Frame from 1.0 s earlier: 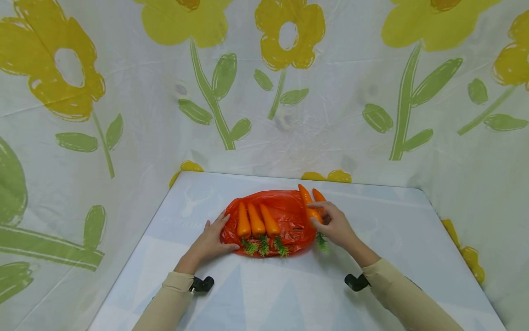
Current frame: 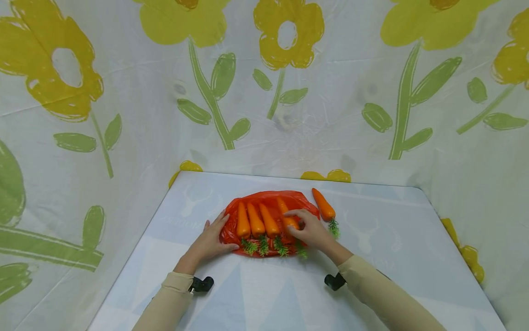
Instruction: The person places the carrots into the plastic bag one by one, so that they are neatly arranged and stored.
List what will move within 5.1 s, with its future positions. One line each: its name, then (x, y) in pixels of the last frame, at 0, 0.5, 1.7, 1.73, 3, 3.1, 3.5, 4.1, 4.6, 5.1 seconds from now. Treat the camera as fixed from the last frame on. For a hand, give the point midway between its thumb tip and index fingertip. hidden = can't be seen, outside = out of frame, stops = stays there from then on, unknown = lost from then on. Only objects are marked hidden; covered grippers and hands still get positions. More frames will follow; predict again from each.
right hand: (283, 223) (278, 224) (278, 225) (278, 225) (299, 217) (301, 217) (311, 213) (327, 209) (324, 211) (327, 215)

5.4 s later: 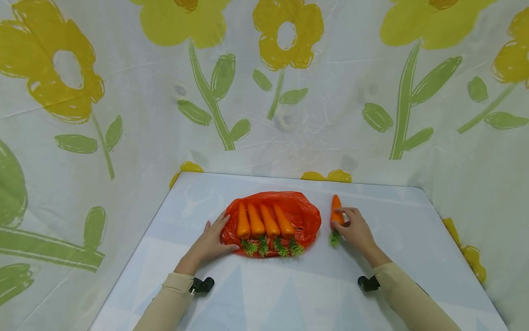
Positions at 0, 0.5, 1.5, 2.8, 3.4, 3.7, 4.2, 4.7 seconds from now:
orange carrot with green leaves: (336, 212) (337, 213) (338, 213) (334, 208) (327, 207) (323, 208) (312, 210) (301, 216)
right hand: (333, 217) (333, 218) (334, 219) (330, 215) (325, 215) (321, 215) (310, 219) (299, 224)

